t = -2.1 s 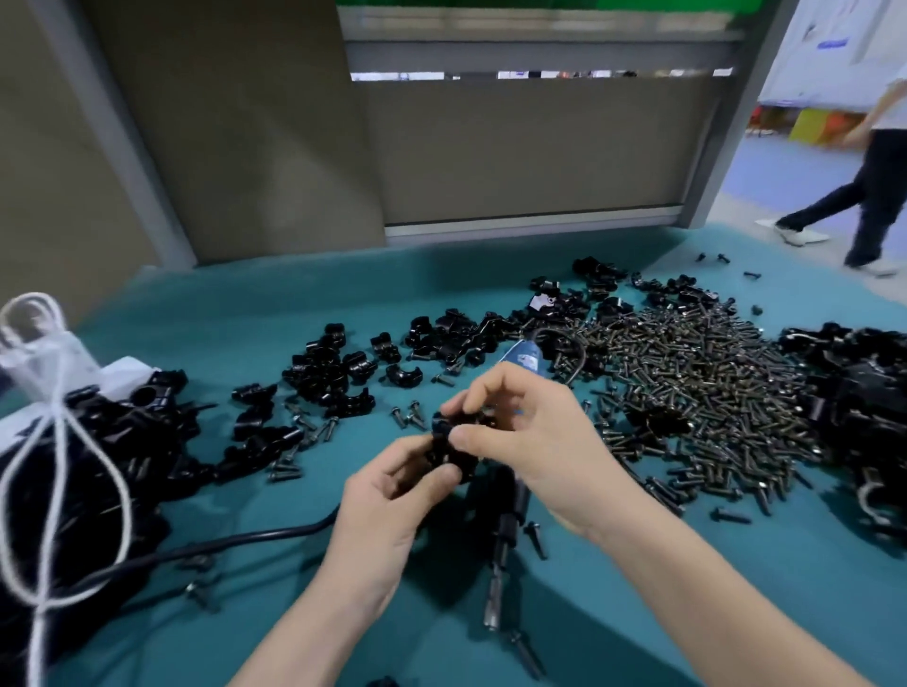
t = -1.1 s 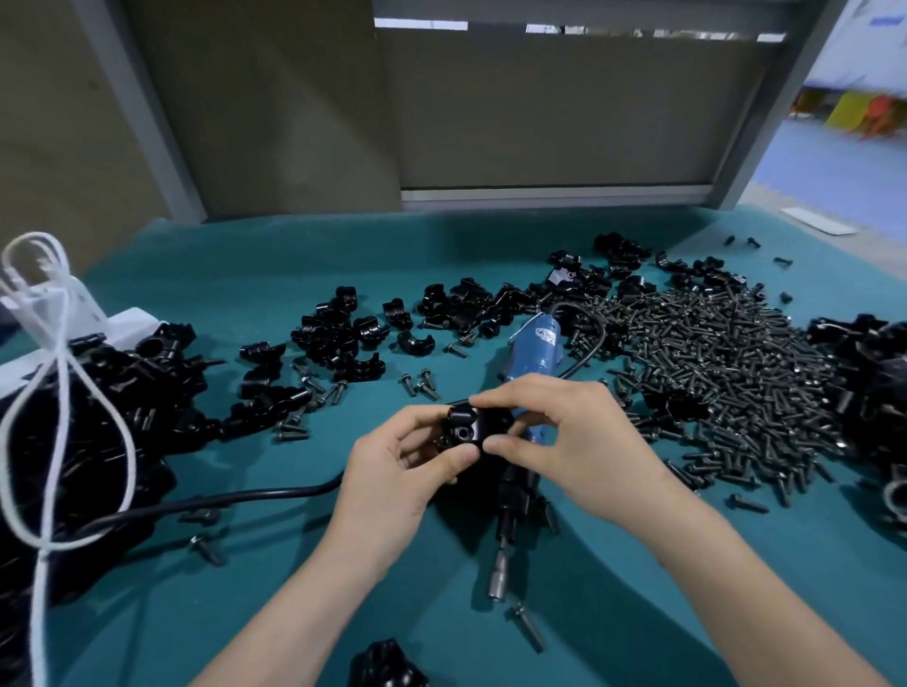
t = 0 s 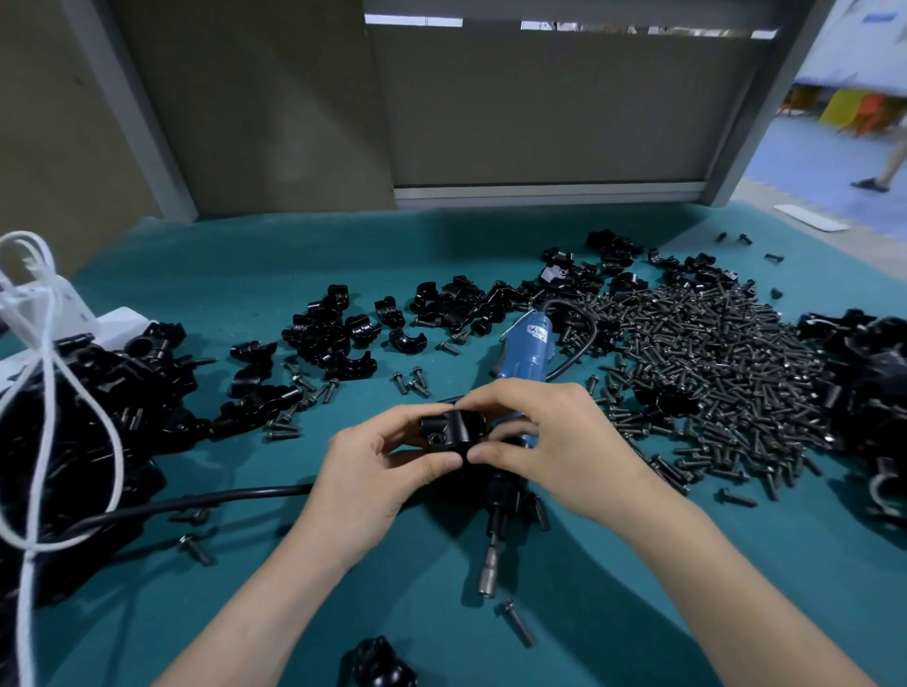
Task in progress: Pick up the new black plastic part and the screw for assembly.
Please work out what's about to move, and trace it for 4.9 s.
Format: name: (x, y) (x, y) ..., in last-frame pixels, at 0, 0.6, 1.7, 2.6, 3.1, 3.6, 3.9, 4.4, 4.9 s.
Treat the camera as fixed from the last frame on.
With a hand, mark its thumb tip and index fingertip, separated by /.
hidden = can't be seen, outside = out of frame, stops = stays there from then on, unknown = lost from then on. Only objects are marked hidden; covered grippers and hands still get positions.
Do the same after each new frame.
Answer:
black plastic clamp assembly: (453, 431) (456, 435) (449, 432) (436, 433) (432, 431) (443, 433) (448, 428) stops
dark metal screw: hidden hidden hidden (430, 405) (423, 425) (426, 434) (428, 428) stops
left hand: (460, 464)/(458, 411) (458, 473)/(450, 435) (454, 458)/(455, 430) (458, 458)/(461, 421) (452, 457)/(456, 423) (465, 461)/(463, 415) (461, 460)/(466, 406) stops
right hand: (471, 452)/(454, 409) (469, 455)/(461, 414) (711, 337)/(684, 327) (442, 416)/(430, 401) (438, 432)/(439, 425) (470, 405)/(451, 382) (670, 355)/(671, 357) (676, 337)/(675, 328) (665, 369)/(663, 367)

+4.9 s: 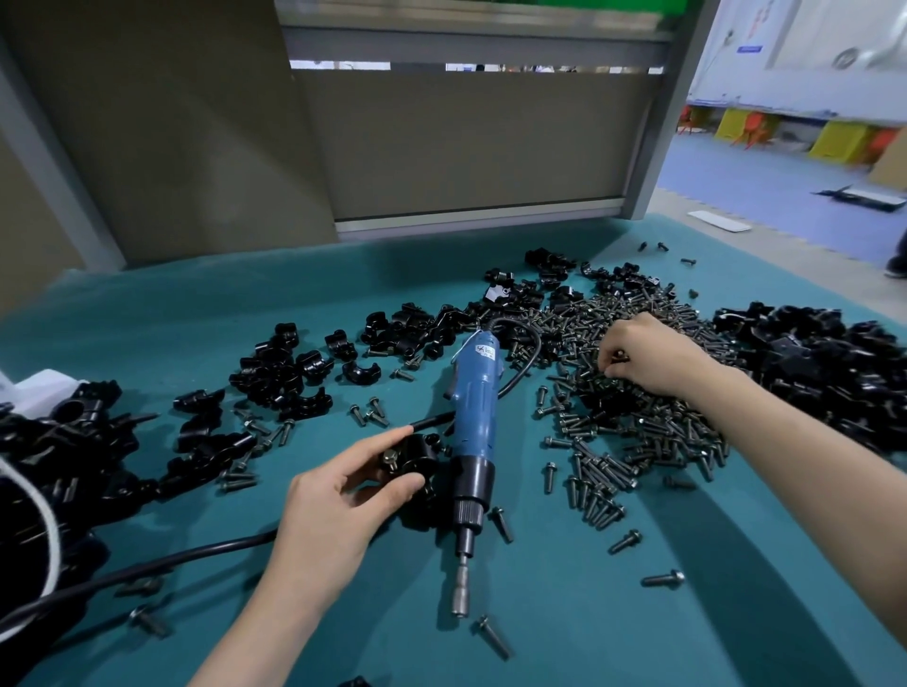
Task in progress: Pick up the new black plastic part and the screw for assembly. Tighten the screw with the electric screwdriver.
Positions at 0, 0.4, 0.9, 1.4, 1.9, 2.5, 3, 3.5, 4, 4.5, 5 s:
black plastic clamp assembly: (408, 456) (407, 456) (407, 458) (413, 458) (410, 460) (419, 460) (363, 448) (370, 457) (378, 466) (384, 465) (361, 459)
dark metal screw: (390, 458) (389, 459) (388, 461) (392, 461) (395, 461) (404, 461) (347, 431) (351, 428) (354, 428) (357, 429) (355, 439)
dark metal screw: hidden hidden hidden (448, 399) (419, 450) (409, 448) (397, 444) hidden hidden hidden (402, 445)
left hand: (425, 489)/(423, 431) (423, 488)/(419, 438) (422, 487)/(418, 438) (424, 484)/(417, 438) (427, 488)/(420, 440) (438, 486)/(430, 430) (390, 457)/(384, 415) (397, 432)/(403, 438) (363, 427)/(416, 454) (383, 443)/(411, 431) (396, 455)/(393, 437)
right hand: (605, 372)/(604, 370) (611, 373)/(601, 369) (635, 363)/(624, 375) (449, 401)/(454, 413) (407, 443)/(427, 436) (416, 431)/(420, 454) (376, 416)/(379, 416) (381, 424)/(374, 441) (387, 424)/(383, 452) (397, 432)/(363, 434) (434, 408)/(487, 413)

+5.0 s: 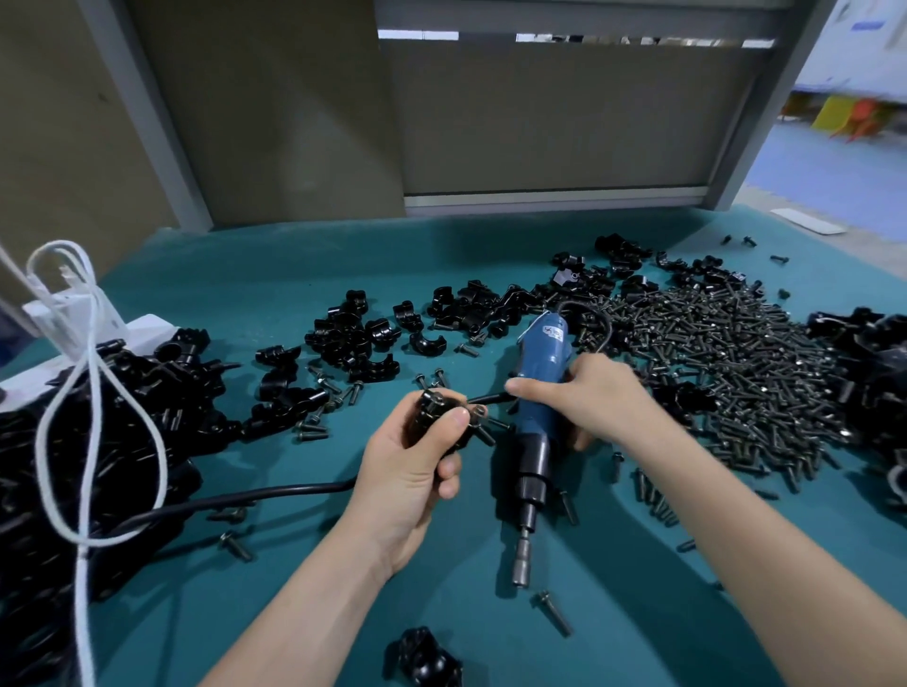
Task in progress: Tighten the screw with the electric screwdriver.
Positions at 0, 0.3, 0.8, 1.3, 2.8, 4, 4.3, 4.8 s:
black plastic clamp assembly: (437, 422) (412, 413) (396, 418) (414, 428) (413, 427) (423, 435) (428, 438) (430, 435)
blue electric screwdriver: (536, 422) (573, 361) (572, 311) (596, 330) (577, 326) (577, 321) (585, 323) (622, 318)
dark metal screw: (432, 402) (415, 394) hidden hidden hidden hidden hidden hidden
dark metal screw: (478, 414) (456, 410) (424, 404) (444, 408) hidden hidden hidden hidden
left hand: (473, 422)/(468, 406) (451, 411)/(449, 402) (429, 418)/(426, 410) (446, 430)/(438, 427) (449, 427)/(436, 429) (464, 436)/(446, 432) (473, 433)/(460, 400) (432, 399)/(437, 412)
right hand: (502, 383)/(555, 394) (544, 320)/(541, 339) (644, 250)/(578, 235) (661, 264)/(619, 269) (608, 270)/(595, 271) (618, 256)/(597, 254) (650, 267)/(620, 250) (686, 261)/(656, 246)

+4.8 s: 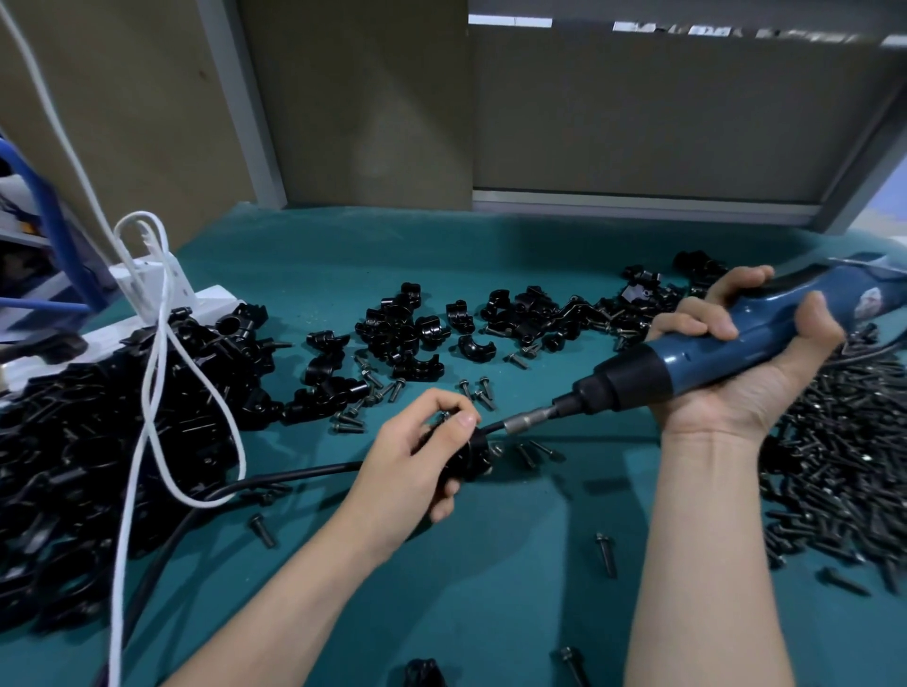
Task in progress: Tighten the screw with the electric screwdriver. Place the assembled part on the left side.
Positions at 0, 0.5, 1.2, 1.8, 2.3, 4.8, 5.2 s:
black plastic clamp assembly: (465, 453) (453, 445) (452, 453) (455, 456) (452, 459) (454, 470) (421, 417)
blue electric screwdriver: (701, 357) (690, 350) (675, 351) (674, 352) (666, 353) (674, 389) (637, 398)
left hand: (473, 416)/(476, 429) (472, 412)/(474, 431) (472, 421)/(471, 439) (475, 420)/(467, 443) (468, 422)/(466, 441) (468, 417)/(512, 457) (441, 410)/(473, 390)
right hand: (794, 301)/(758, 279) (792, 276)/(728, 255) (764, 283)/(707, 255) (751, 284)/(705, 258) (739, 286)/(694, 259) (724, 335)/(705, 322) unknown

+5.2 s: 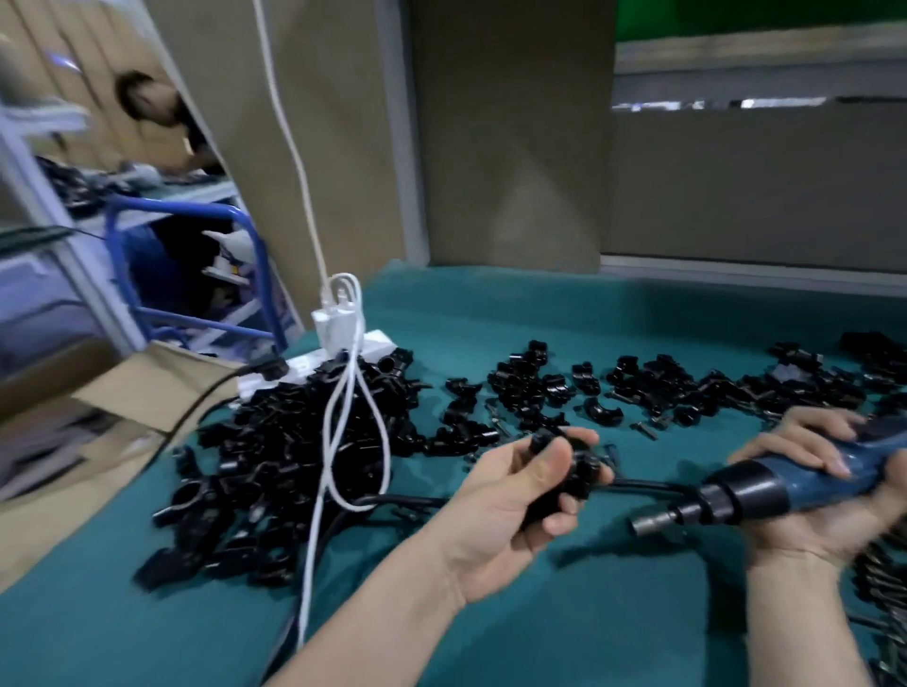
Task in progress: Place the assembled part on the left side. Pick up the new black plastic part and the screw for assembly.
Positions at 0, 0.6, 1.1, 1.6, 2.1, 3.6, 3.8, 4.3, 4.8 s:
blue electric screwdriver: (788, 487) (731, 489) (734, 488) (727, 499) (733, 520) (736, 530) stops
small black plastic clamp half: hidden hidden hidden hidden hidden (883, 361) (879, 469) (809, 677) (735, 472)
left hand: (589, 468)/(606, 453) (309, 364)/(315, 342) (291, 279)/(291, 254) (588, 360)/(584, 341) (603, 355)/(618, 357) outside (878, 431)/outside (789, 675)/(816, 588) (709, 447)/(734, 416)

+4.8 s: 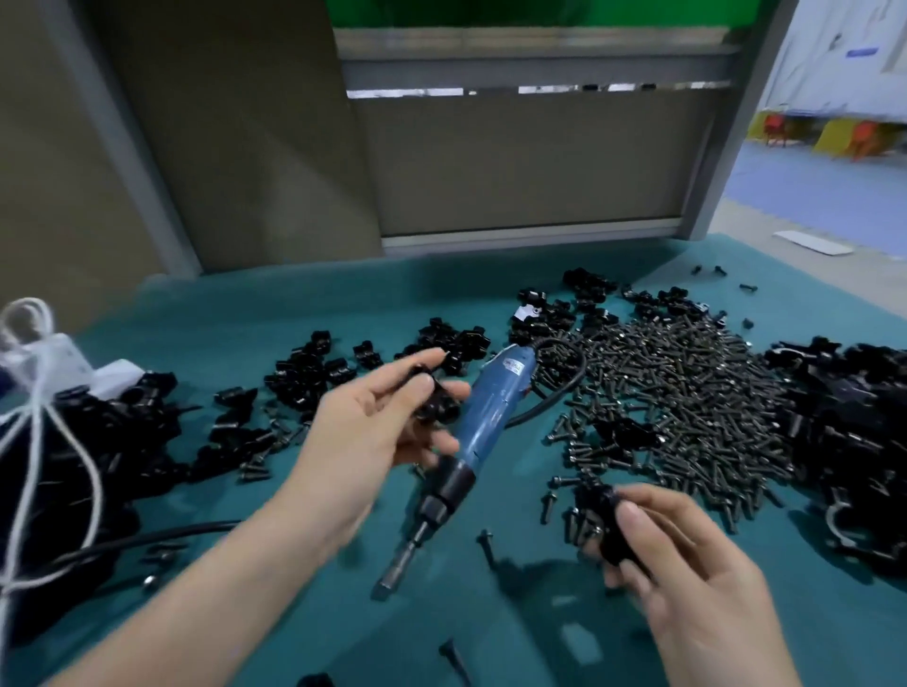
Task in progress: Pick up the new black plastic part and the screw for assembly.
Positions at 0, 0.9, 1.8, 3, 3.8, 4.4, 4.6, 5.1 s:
small black plastic clamp half: (432, 398) (410, 412) stops
black plastic clamp bracket: (607, 521) (593, 427) (574, 516) (588, 530) (589, 539) (587, 540) stops
small black plastic clamp half: hidden (490, 292) (546, 514) (558, 528) stops
left hand: (424, 383)/(439, 352) (488, 295)/(480, 295) (583, 576)/(559, 497) (576, 558)/(571, 508) (577, 573)/(576, 511) (586, 576)/(571, 521) (577, 584)/(571, 524) (572, 581)/(568, 517)
right hand: (624, 527)/(607, 504) (601, 436)/(578, 396) (565, 531)/(563, 488) (573, 560)/(551, 500) (577, 579)/(556, 507) (590, 584)/(565, 512) (590, 587)/(568, 515) (775, 421)/(744, 415)

